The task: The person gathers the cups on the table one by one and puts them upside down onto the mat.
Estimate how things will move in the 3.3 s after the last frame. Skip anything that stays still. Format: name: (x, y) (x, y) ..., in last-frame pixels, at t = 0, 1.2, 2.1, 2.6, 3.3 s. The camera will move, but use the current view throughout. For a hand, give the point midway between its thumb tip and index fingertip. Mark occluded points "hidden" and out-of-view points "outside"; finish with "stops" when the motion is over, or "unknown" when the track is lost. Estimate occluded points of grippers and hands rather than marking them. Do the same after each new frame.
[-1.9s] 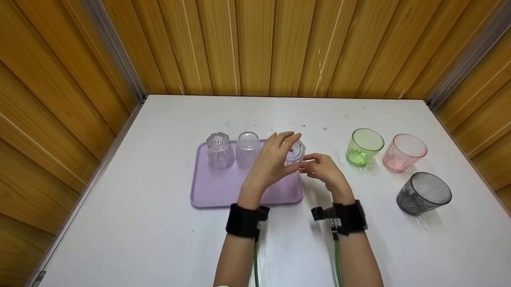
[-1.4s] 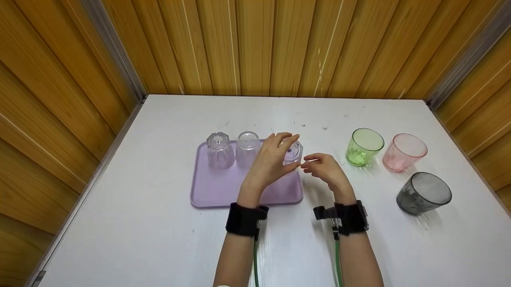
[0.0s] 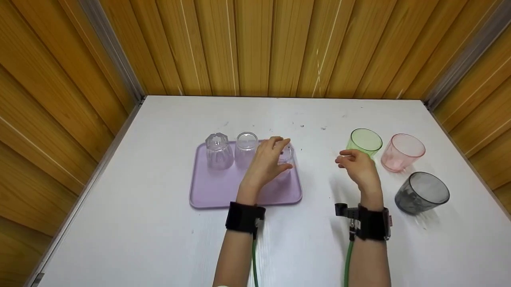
right hand: (343, 158) (368, 158) (399, 161) (408, 165) (415, 173)

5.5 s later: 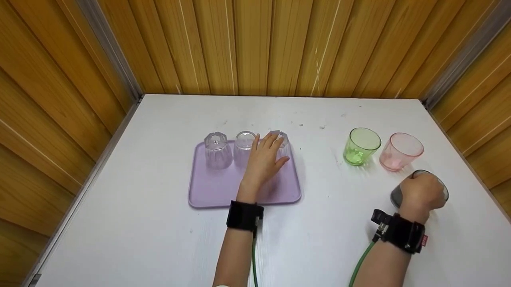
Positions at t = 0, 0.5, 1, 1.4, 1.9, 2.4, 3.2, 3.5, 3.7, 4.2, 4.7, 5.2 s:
smoky gray cup: hidden hidden (405, 185) (394, 178) (389, 175) (383, 173) (372, 167) (362, 164) (357, 163) (350, 160) (344, 158) (336, 157)
left hand: (290, 150) (291, 148) (293, 149) (296, 151) (298, 152) (300, 153) (302, 157) (303, 158) unknown

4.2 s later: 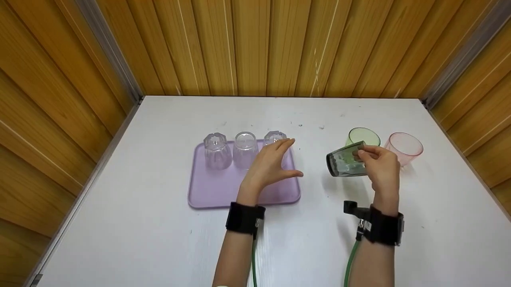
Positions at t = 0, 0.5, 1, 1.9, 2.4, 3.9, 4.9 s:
smoky gray cup: (348, 160) (343, 158) (335, 157) (324, 157) (318, 156) (311, 155) (309, 154)
right hand: (365, 151) (360, 150) (352, 149) (342, 149) (336, 149) (330, 148) (329, 149)

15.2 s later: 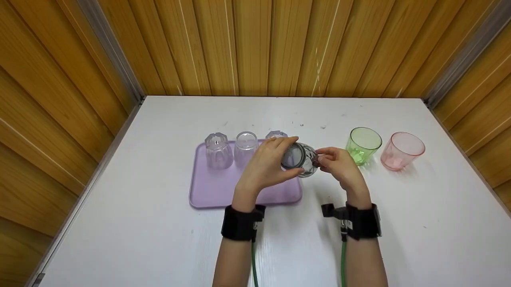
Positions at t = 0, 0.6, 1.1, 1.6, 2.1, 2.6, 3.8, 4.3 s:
smoky gray cup: (300, 159) (299, 159) (297, 160) (296, 160) (295, 160) (294, 161) stops
right hand: (321, 158) (320, 159) (318, 159) (316, 160) (314, 162) (313, 163) (308, 167) (305, 168)

